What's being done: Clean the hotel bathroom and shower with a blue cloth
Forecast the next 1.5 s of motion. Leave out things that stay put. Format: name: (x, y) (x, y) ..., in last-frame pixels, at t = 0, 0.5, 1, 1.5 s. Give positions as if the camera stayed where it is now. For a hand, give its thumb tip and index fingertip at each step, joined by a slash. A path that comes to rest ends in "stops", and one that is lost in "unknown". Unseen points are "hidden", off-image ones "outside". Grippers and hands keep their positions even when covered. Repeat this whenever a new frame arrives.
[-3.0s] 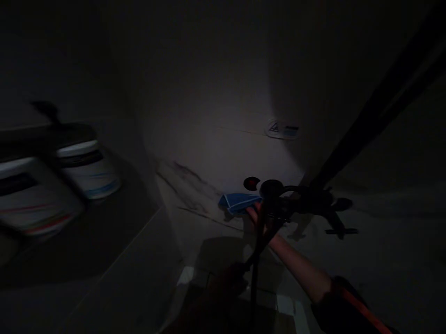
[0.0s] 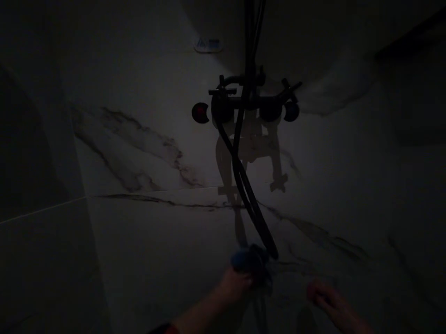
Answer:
blue cloth: (252, 264) (283, 166) (295, 228) (266, 184)
left hand: (255, 277)/(265, 271) (294, 187)/(300, 174) (290, 235)/(289, 223) (250, 237)/(254, 220)

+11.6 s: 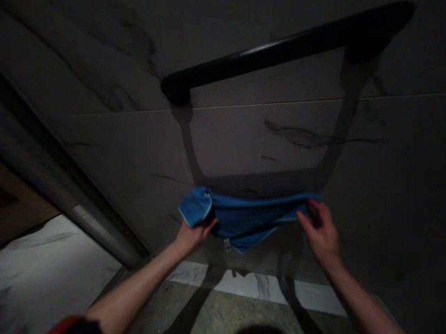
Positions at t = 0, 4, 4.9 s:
blue cloth: (247, 218) (423, 289) hidden
right hand: (294, 217)/(302, 204) outside unknown

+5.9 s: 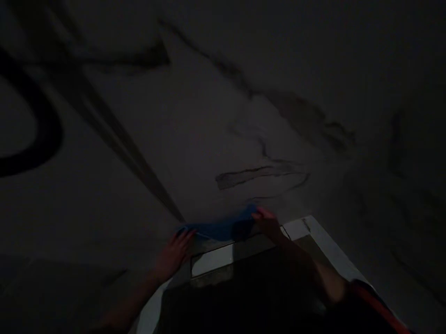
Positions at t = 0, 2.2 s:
blue cloth: (224, 228) (271, 220)
left hand: (187, 249)/(194, 237) (268, 210)/(262, 210)

